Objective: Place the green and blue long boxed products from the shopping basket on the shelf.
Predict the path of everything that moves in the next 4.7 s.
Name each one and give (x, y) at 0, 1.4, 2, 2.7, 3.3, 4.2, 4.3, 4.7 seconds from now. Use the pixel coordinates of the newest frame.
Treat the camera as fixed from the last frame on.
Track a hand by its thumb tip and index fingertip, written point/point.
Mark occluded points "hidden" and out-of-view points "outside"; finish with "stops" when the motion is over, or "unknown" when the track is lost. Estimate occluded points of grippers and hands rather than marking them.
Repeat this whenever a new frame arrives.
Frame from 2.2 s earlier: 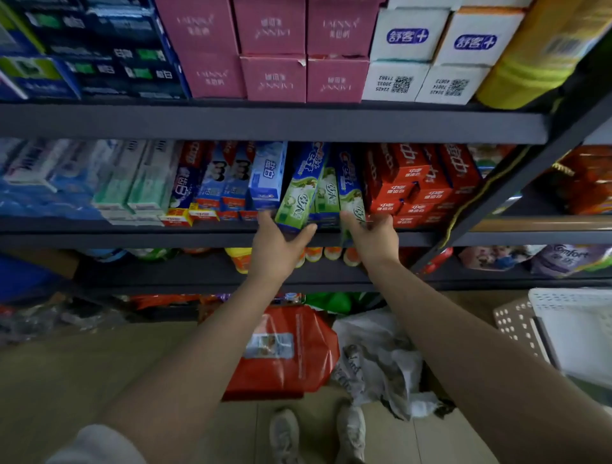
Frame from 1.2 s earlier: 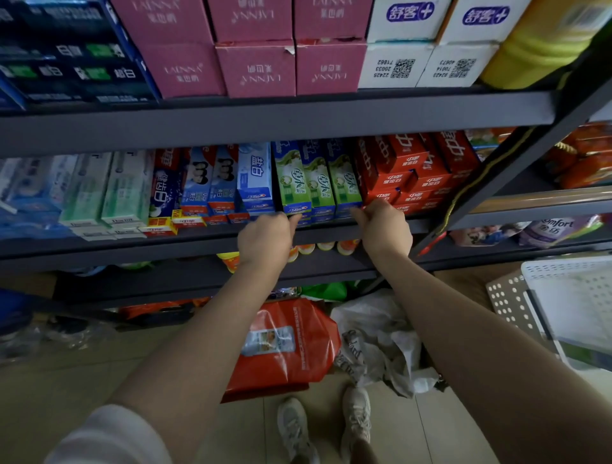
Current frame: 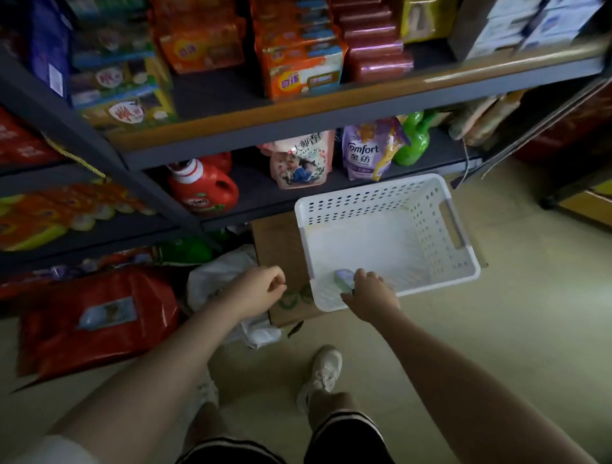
green and blue toothpaste box: (345, 279) outside outside outside outside hidden hidden hidden
left hand: (286, 282)/(284, 282) outside outside outside outside outside outside outside
right hand: (344, 292)/(358, 280) outside outside outside outside outside outside outside

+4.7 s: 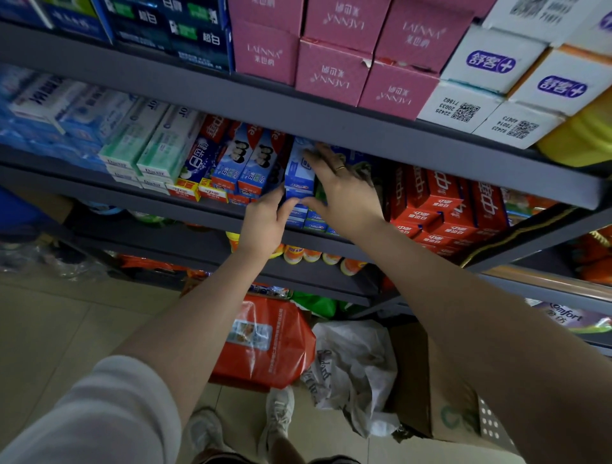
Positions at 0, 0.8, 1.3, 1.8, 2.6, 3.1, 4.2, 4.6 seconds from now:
blue and red toothpaste box: (235, 157) (235, 157) (235, 157) (243, 157) stops
left hand: (293, 197)/(287, 192) (297, 206)/(290, 184) (219, 190)/(206, 163) (229, 193)/(221, 173) (227, 199)/(235, 170) (237, 192)/(247, 160) (228, 203)/(244, 171) (292, 252)/(308, 238)
right hand: (302, 199)/(307, 151) (301, 199)/(308, 158) (273, 212)/(259, 190) (277, 216)/(267, 185) (283, 248)/(285, 212) (275, 243)/(286, 201) (278, 220)/(284, 181) (399, 262)/(401, 255)

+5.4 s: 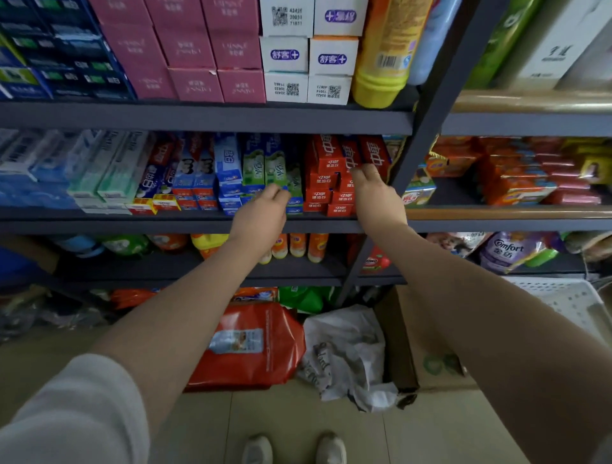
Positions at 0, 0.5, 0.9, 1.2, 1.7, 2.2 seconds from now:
left hand: (275, 208)/(283, 194) (282, 192)/(288, 172) (306, 183)/(296, 177) (300, 191)/(297, 181) (268, 209)/(266, 201) (229, 186)/(207, 158)
right hand: (375, 200)/(357, 173) (354, 188)/(353, 167) (348, 192)/(341, 171) (352, 212)/(351, 202) (331, 219)/(326, 210) (281, 195)/(278, 171)

